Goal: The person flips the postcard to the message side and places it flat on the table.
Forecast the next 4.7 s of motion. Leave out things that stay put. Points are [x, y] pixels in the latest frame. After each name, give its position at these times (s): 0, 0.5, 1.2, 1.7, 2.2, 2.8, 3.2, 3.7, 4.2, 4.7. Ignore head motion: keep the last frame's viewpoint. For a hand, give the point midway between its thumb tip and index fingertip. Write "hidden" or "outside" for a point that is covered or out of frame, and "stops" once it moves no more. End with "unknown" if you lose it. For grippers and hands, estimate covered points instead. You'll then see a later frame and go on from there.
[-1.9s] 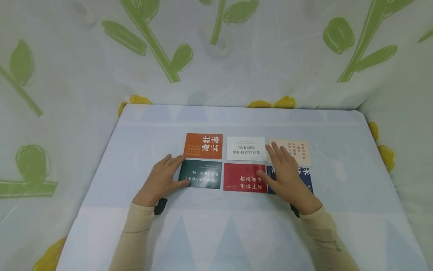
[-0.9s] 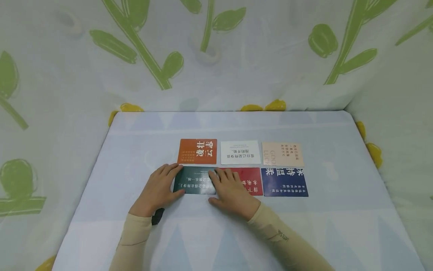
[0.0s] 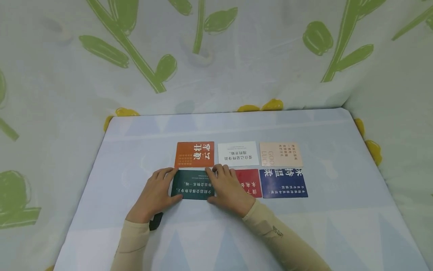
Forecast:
left hand: [178, 183] [171, 181] [166, 184] [168, 187] [168, 188] [164, 185] [171, 188] [173, 188] stops
right hand: [205, 185] [205, 180] [209, 189] [211, 191] [213, 189] [213, 188] [211, 190] [209, 189] stops

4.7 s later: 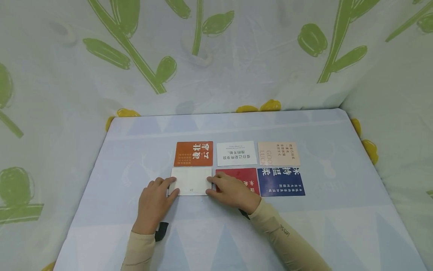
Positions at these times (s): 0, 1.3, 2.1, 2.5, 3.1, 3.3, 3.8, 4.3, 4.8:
left hand: [174, 186] [177, 183] [212, 184] [221, 183] [224, 184] [222, 185] [222, 182] stops
right hand: [205, 188] [213, 188] [251, 177] stops

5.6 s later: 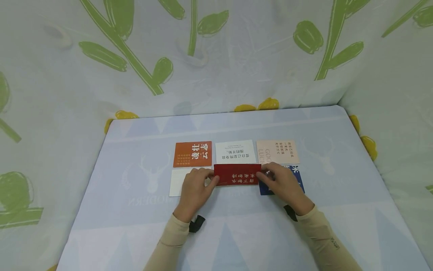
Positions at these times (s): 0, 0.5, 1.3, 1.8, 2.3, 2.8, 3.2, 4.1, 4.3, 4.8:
left hand: [216, 176] [216, 175] [212, 173] [217, 181] [217, 182] [217, 181] [216, 181] [228, 178] [235, 177] [255, 180]
right hand: [257, 175] [258, 171] [257, 174] [254, 182] [253, 184] [252, 183] [253, 183] [267, 174] [274, 175] [291, 174]

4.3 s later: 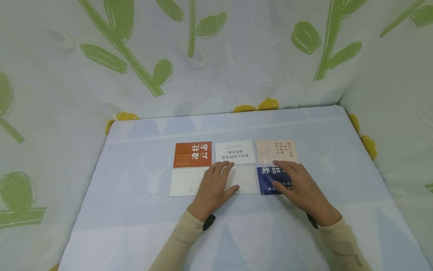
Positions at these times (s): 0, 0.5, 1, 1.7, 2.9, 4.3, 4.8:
left hand: [235, 176] [254, 180] [261, 180] [267, 181] [269, 181] [262, 179] [263, 184]
right hand: [273, 175] [290, 173] [298, 173] [297, 176] [298, 175] [305, 177] [305, 180]

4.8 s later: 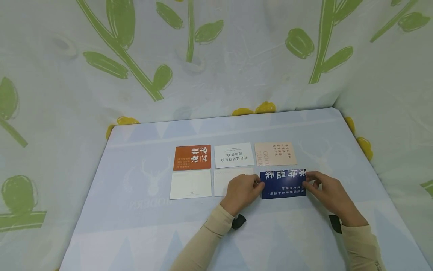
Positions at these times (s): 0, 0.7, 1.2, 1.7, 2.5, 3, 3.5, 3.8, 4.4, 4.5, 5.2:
navy blue postcard with white back: [283, 184] [285, 182] [285, 178] [283, 174] [284, 173] [283, 174] [282, 176] [282, 178] stops
left hand: [262, 185] [263, 183] [264, 180] [262, 176] [260, 173] [263, 175] [264, 180] [263, 182] [261, 182] [260, 182] [237, 176]
right hand: [303, 181] [306, 178] [306, 177] [306, 176] [307, 173] [305, 175] [302, 178] [301, 181] [302, 182] [302, 181] [296, 166]

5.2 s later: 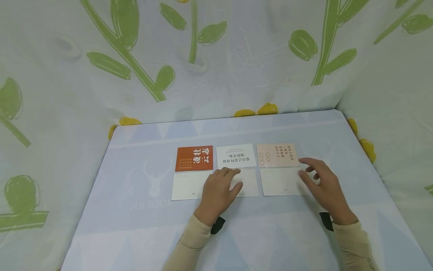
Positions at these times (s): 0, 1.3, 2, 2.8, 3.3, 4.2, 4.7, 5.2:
left hand: [239, 177] [187, 167] [179, 159] [180, 154] stops
right hand: [299, 168] [239, 158] [223, 159] [216, 155] [209, 149] [205, 149] [207, 150] [210, 148]

